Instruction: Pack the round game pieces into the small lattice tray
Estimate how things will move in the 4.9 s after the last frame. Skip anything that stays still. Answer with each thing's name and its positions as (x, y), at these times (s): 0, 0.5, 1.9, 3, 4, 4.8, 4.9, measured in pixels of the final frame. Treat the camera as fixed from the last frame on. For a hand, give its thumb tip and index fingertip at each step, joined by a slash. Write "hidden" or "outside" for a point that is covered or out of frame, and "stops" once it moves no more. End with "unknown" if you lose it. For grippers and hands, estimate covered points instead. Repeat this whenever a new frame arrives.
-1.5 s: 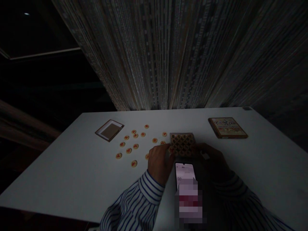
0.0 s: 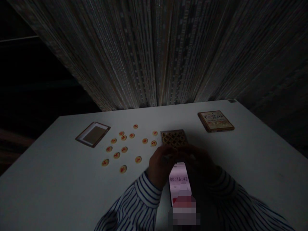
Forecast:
left hand: (175, 155)/(173, 150) (170, 153)/(172, 149) (163, 151)/(164, 146) stops
right hand: (179, 153)/(176, 151) (179, 153)/(175, 152) (181, 150)/(180, 145) (181, 151)/(179, 145) (181, 152)/(179, 147) (185, 150)/(183, 144) (186, 149)/(185, 145)

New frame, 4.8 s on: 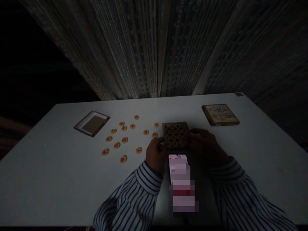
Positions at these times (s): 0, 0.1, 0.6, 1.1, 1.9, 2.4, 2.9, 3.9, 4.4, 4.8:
left hand: (164, 145)/(165, 139) (164, 145)/(165, 139) (164, 144)/(165, 139) (164, 145)/(165, 139) (164, 144)/(165, 139) (164, 144)/(164, 140) (164, 147)/(165, 145) (132, 168)/(136, 163) (113, 170)/(117, 165) (99, 169)/(99, 163)
right hand: (187, 142)/(186, 137) (189, 142)/(187, 137) (189, 142)/(188, 138) (191, 144)/(189, 136) (191, 145)/(188, 137) (193, 139)/(192, 135) (196, 136)/(194, 136) (172, 144)/(172, 140) (151, 146)/(149, 144) (134, 154)/(131, 152)

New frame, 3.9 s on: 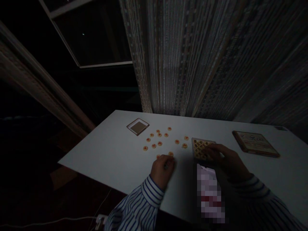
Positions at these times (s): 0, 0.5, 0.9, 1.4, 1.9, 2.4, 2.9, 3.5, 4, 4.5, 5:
round wooden game piece with red character: (145, 148) (145, 148) (145, 148) (145, 148) (146, 148) (146, 149) (146, 147) (151, 149) (156, 151) (163, 153) (170, 156)
left hand: (172, 161)/(174, 160) (158, 159)/(160, 157) (148, 156)/(148, 152) (145, 149)/(145, 144) (146, 151)/(145, 145) (145, 150)/(145, 145) (147, 149)/(145, 144) (151, 151)/(150, 146) (157, 153)/(154, 147) (164, 156)/(163, 150) (171, 158)/(172, 153)
right hand: (207, 151)/(205, 149) (190, 148)/(187, 147) (178, 150)/(174, 149) (170, 151)/(167, 149) (166, 150)/(163, 149) (164, 152)/(161, 150) (166, 152)/(163, 150) (171, 153)/(167, 150) (177, 153)/(172, 149) (183, 155)/(179, 151) (191, 155)/(186, 151)

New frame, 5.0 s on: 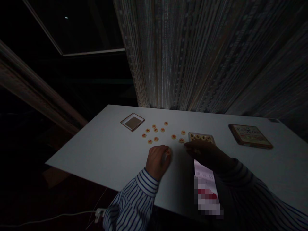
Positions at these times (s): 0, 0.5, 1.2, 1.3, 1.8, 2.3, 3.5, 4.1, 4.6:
round wooden game piece with red character: (167, 152) (174, 152) (182, 153) (182, 153) (186, 152) (192, 149) hidden hidden hidden
left hand: (168, 155)/(169, 149) (174, 155)/(175, 149) (182, 156)/(182, 150) (183, 156)/(183, 149) (186, 155)/(186, 148) (192, 153)/(193, 145) (202, 151)/(201, 146) (204, 154)/(204, 147) (197, 149)/(199, 147)
right hand: (188, 150)/(184, 146) (194, 152)/(190, 148) (209, 148)/(204, 146) (209, 147)/(205, 146) (213, 148)/(209, 145) (215, 149)/(210, 146) (209, 150)/(206, 147) (207, 150)/(204, 148) (207, 153)/(202, 149)

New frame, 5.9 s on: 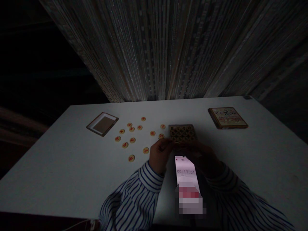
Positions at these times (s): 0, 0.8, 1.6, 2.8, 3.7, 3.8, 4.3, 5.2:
left hand: (174, 144)/(173, 143) (177, 145)/(176, 144) (178, 145)/(179, 143) (170, 141)/(171, 140) stops

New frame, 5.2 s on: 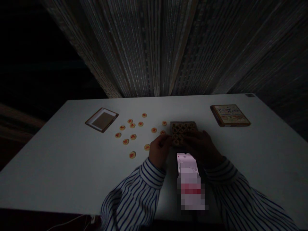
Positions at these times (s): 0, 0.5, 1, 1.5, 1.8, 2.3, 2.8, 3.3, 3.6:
left hand: (171, 138)/(173, 138) (171, 139)/(172, 138) (171, 139)/(172, 138) (172, 140)/(173, 139) (172, 142)/(173, 140) (169, 146)/(171, 144) (139, 150)/(141, 148) (122, 146)/(120, 139) (126, 147)/(124, 140)
right hand: (185, 144)/(182, 139) (189, 142)/(187, 137) (191, 142)/(188, 139) (191, 141)/(188, 135) (193, 140)/(190, 134) (192, 139)/(189, 134) (170, 140)/(166, 136) (149, 142)/(145, 137) (145, 143)/(140, 139)

